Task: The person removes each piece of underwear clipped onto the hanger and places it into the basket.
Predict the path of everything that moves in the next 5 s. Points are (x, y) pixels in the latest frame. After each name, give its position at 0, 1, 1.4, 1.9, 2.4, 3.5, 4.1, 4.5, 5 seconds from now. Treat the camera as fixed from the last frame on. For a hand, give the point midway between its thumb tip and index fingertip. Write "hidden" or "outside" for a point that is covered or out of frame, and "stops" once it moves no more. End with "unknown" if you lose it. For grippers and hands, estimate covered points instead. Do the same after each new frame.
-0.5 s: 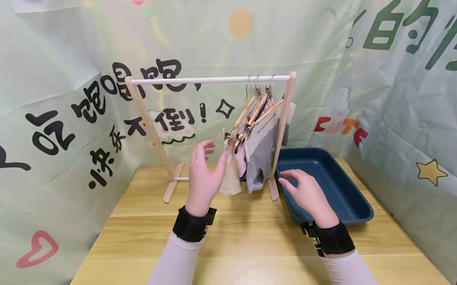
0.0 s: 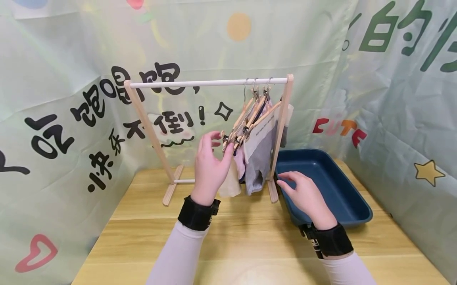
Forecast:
wooden clip hanger: (241, 118) (241, 118) (241, 118) (241, 118) (241, 119) (236, 113) (230, 113) (223, 119) (219, 121)
cream underwear: (232, 176) (234, 177) (233, 177) (233, 176) (232, 174) (229, 163) (226, 158) (224, 156) (221, 158)
left hand: (230, 139) (236, 136) (236, 134) (234, 134) (230, 134) (223, 130) (215, 135) (208, 143) (202, 147)

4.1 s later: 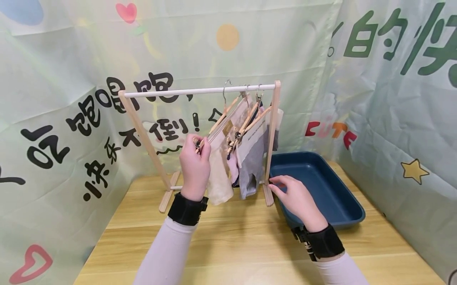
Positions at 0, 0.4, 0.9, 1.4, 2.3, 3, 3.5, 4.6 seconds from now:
wooden clip hanger: (222, 118) (216, 125) (212, 126) (204, 129) (195, 136) (188, 148) (181, 156) (178, 161)
cream underwear: (219, 162) (217, 160) (214, 162) (209, 163) (204, 169) (197, 178) (191, 184) (185, 189)
left hand: (207, 140) (201, 147) (194, 152) (187, 154) (177, 166) (169, 176) (164, 185) (155, 189)

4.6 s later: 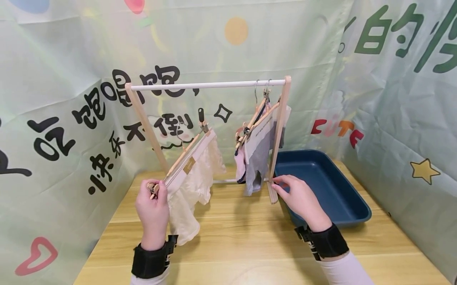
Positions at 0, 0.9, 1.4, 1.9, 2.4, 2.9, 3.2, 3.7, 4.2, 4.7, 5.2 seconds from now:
wooden clip hanger: (185, 157) (189, 165) (190, 169) (192, 173) (192, 178) (196, 184) (200, 186) (209, 189) (216, 193) (223, 194) (226, 195)
cream underwear: (192, 185) (190, 194) (191, 198) (192, 201) (190, 207) (192, 211) (195, 214) (203, 217) (209, 220) (214, 221) (218, 221)
left hand: (162, 184) (159, 186) (157, 189) (158, 190) (155, 196) (158, 199) (160, 201) (169, 204) (178, 206) (183, 206) (187, 207)
right hand: (276, 185) (277, 184) (277, 184) (276, 184) (275, 185) (275, 185) (275, 185) (279, 183) (284, 179) (288, 175) (274, 188)

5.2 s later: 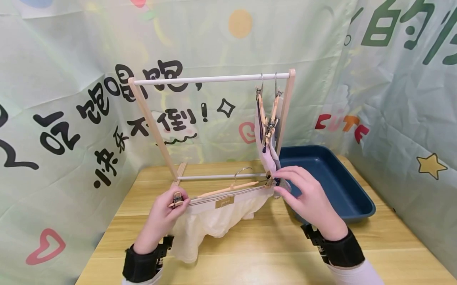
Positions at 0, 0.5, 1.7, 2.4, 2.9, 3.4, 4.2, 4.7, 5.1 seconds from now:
wooden clip hanger: (229, 190) (231, 192) (232, 198) (233, 196) (235, 191) (236, 189) (238, 187) stops
cream underwear: (221, 215) (222, 217) (225, 221) (228, 221) (233, 219) (237, 217) (242, 214) (245, 214) (247, 213)
left hand: (190, 201) (192, 203) (193, 202) (192, 201) (193, 201) (195, 200) (197, 197) (200, 197) (201, 196)
right hand: (277, 183) (266, 190) (274, 195) (278, 191) (283, 182) (286, 180) (289, 175) stops

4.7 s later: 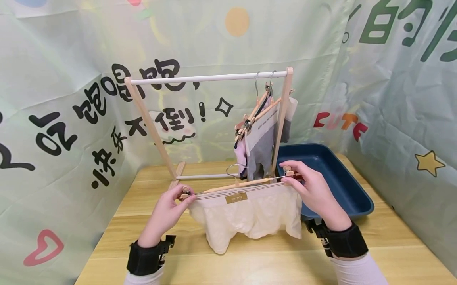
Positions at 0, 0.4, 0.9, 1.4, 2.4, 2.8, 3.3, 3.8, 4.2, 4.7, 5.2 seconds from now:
cream underwear: (243, 213) (245, 213) (246, 213) (245, 214) (252, 216) (254, 216) (255, 216) stops
left hand: (198, 197) (199, 195) (200, 195) (199, 195) (209, 187) (220, 187) (232, 187) (240, 190) (244, 192) stops
right hand: (287, 174) (286, 174) (286, 174) (284, 175) (281, 177) (280, 178) (280, 178) (280, 179) (278, 180) stops

